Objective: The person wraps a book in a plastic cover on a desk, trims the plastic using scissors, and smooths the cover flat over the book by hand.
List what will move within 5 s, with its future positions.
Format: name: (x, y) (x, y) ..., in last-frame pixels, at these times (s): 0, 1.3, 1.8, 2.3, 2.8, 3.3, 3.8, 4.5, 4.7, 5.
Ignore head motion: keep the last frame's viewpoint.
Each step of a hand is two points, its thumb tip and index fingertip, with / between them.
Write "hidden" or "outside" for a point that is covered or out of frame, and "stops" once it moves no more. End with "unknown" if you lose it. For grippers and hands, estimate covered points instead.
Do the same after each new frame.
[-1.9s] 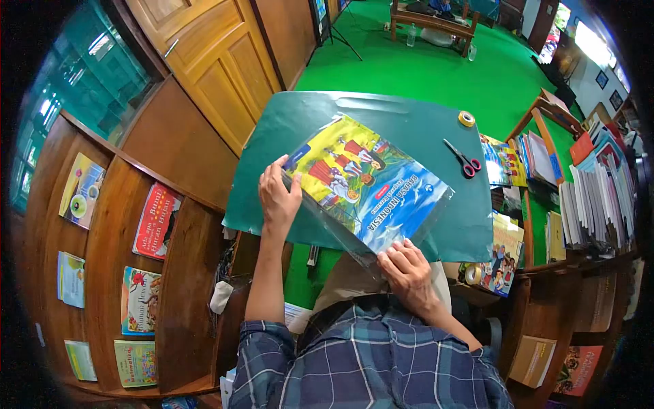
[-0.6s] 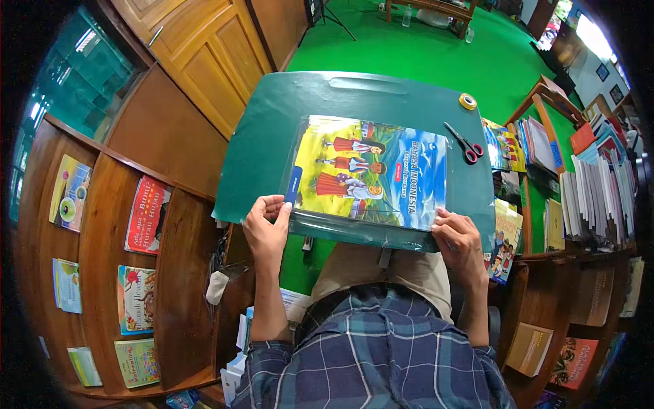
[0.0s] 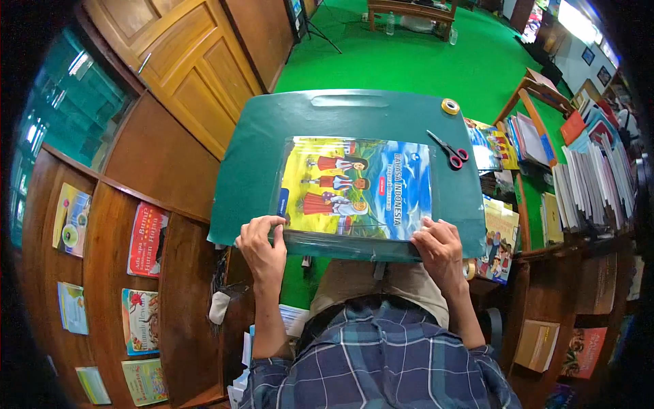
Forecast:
left hand: (278, 233)/(279, 223) (290, 250)/(289, 235) (295, 242)/(302, 233) (290, 238)/(298, 231) (286, 235)/(293, 227) (290, 231)/(295, 224) (289, 234)/(293, 225) (289, 238)/(295, 228) (288, 238)/(294, 229) (284, 241)/(290, 235)
right hand: (415, 240)/(419, 238) (425, 239)/(425, 230) (424, 233)/(425, 226) (365, 241)/(359, 230) (351, 240)/(343, 227) (348, 239)/(340, 225) (341, 235)/(334, 222) (334, 238)/(318, 226) stops

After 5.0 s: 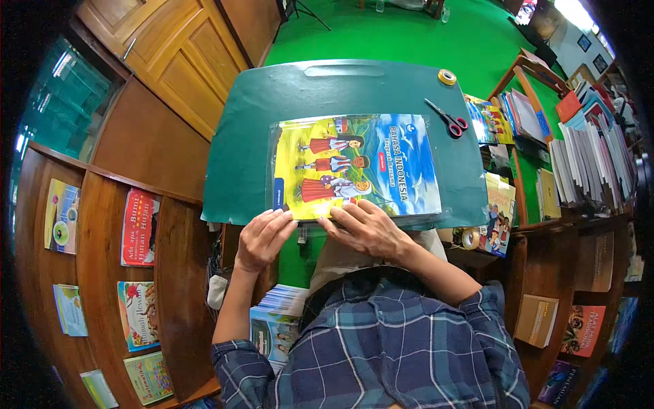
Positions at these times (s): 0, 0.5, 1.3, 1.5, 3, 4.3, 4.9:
left hand: (288, 228)/(294, 222) (286, 226)/(290, 221) (288, 228)/(295, 224) (288, 227)/(294, 221) (279, 225)/(285, 219) (355, 202)/(345, 169) (357, 202)/(344, 169)
right hand: (338, 227)/(323, 217) (344, 228)/(324, 217) (347, 223)/(337, 211) (349, 225)/(336, 214) (383, 229)/(373, 216) (430, 215)/(428, 202) (433, 220)/(432, 209)

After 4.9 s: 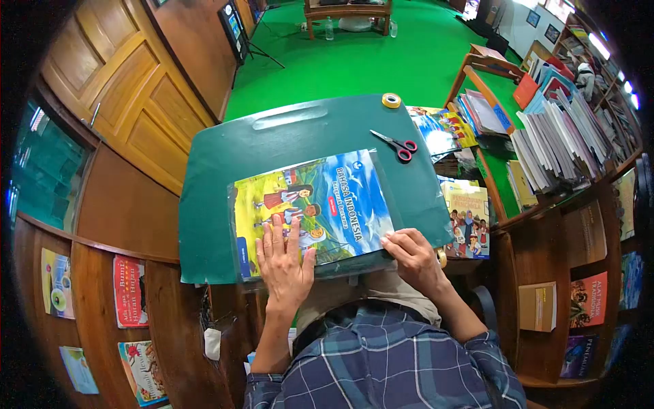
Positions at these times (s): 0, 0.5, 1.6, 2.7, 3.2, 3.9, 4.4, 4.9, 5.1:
left hand: (312, 250)/(295, 222) (296, 254)/(272, 227) (267, 252)/(239, 236) (233, 224)/(235, 222) (233, 219)/(235, 218) (235, 225)/(230, 218) (236, 223)/(234, 219) (235, 225)/(229, 217) (236, 226)/(228, 215)
right hand: (389, 253)/(385, 244) (368, 233)/(378, 236) (359, 219)/(362, 193) unknown

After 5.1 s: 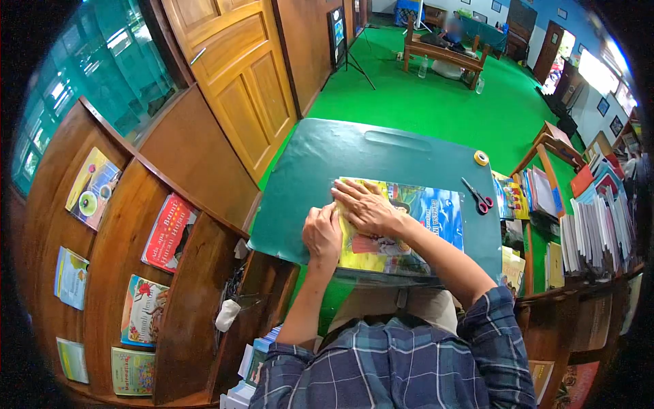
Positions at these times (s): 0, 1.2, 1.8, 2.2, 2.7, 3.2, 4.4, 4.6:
left hand: (335, 216)/(331, 204) (337, 240)/(330, 221) (337, 238)/(333, 219) (337, 236)/(333, 218) (335, 238)/(333, 221) (335, 238)/(331, 220) (346, 275)/(337, 255) (344, 276)/(335, 256)
right hand: (348, 214)/(336, 190) (345, 207)/(340, 180) (342, 227)/(334, 201) (344, 233)/(336, 203) (361, 264)/(361, 229) unknown

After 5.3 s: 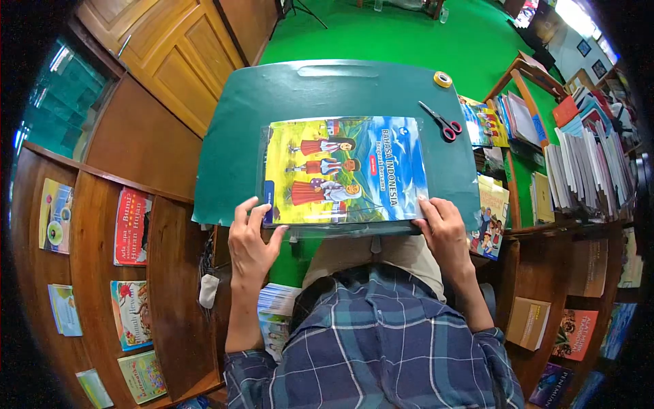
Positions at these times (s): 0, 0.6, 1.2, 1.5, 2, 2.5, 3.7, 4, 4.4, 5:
Bahasa Indonesia textbook in clear plastic cover: (345, 171) (347, 170) (344, 170) (341, 167) (339, 166) (354, 167) (369, 170) (370, 169) (358, 151) (304, 39)
left hand: (278, 229)/(268, 201) (278, 218)/(285, 199) (269, 199)/(261, 178) (266, 173)/(260, 163) (262, 177)/(254, 164) (372, 225)/(380, 208) (381, 227)/(394, 205) (380, 210)/(392, 193) (374, 155)/(388, 138) (255, 12)/(247, 3)
right hand: (419, 221)/(420, 200) (419, 219)/(416, 201) (419, 216)/(422, 199) (419, 213)/(423, 193) (418, 214)/(421, 191) (419, 234)/(428, 205) (415, 228)/(418, 221) (419, 212)/(419, 204) (421, 207)/(456, 187) (338, 159)/(322, 162)

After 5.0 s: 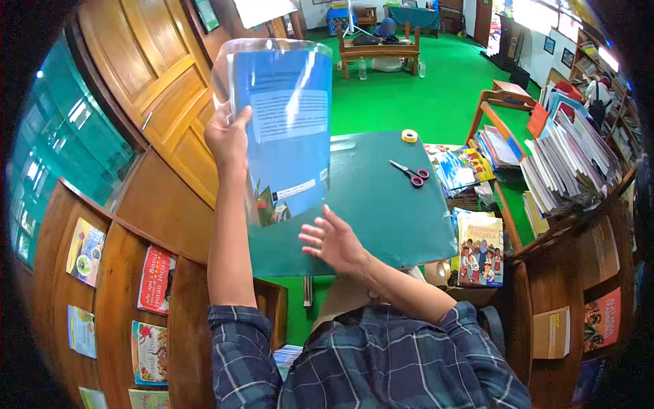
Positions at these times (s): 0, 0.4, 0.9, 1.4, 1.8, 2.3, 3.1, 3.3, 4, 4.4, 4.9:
Bahasa Indonesia textbook in clear plastic cover: (283, 131) (280, 201) (328, 223) (341, 230) (342, 230) (338, 226) (340, 224) (340, 224) (344, 217) (345, 224) (352, 217)
left hand: (249, 114)/(243, 107) (235, 185)/(232, 186) (292, 268)/(297, 262) (313, 306)/(316, 308) (264, 248)/(256, 238) (274, 223)/(266, 216) (274, 225)/(263, 214) (273, 230)/(260, 218) (296, 252)/(289, 232) (356, 266)/(357, 242) (374, 269)/(375, 241)
right hand: (319, 216)/(311, 222) (337, 206)/(336, 207) (386, 204)/(385, 194) (401, 202)/(406, 183) (406, 209)/(411, 196) (399, 189)/(399, 184) (399, 191)/(400, 177) (403, 199)/(403, 183) (413, 213)/(411, 197) (425, 239)/(421, 222) (425, 233)/(421, 215)

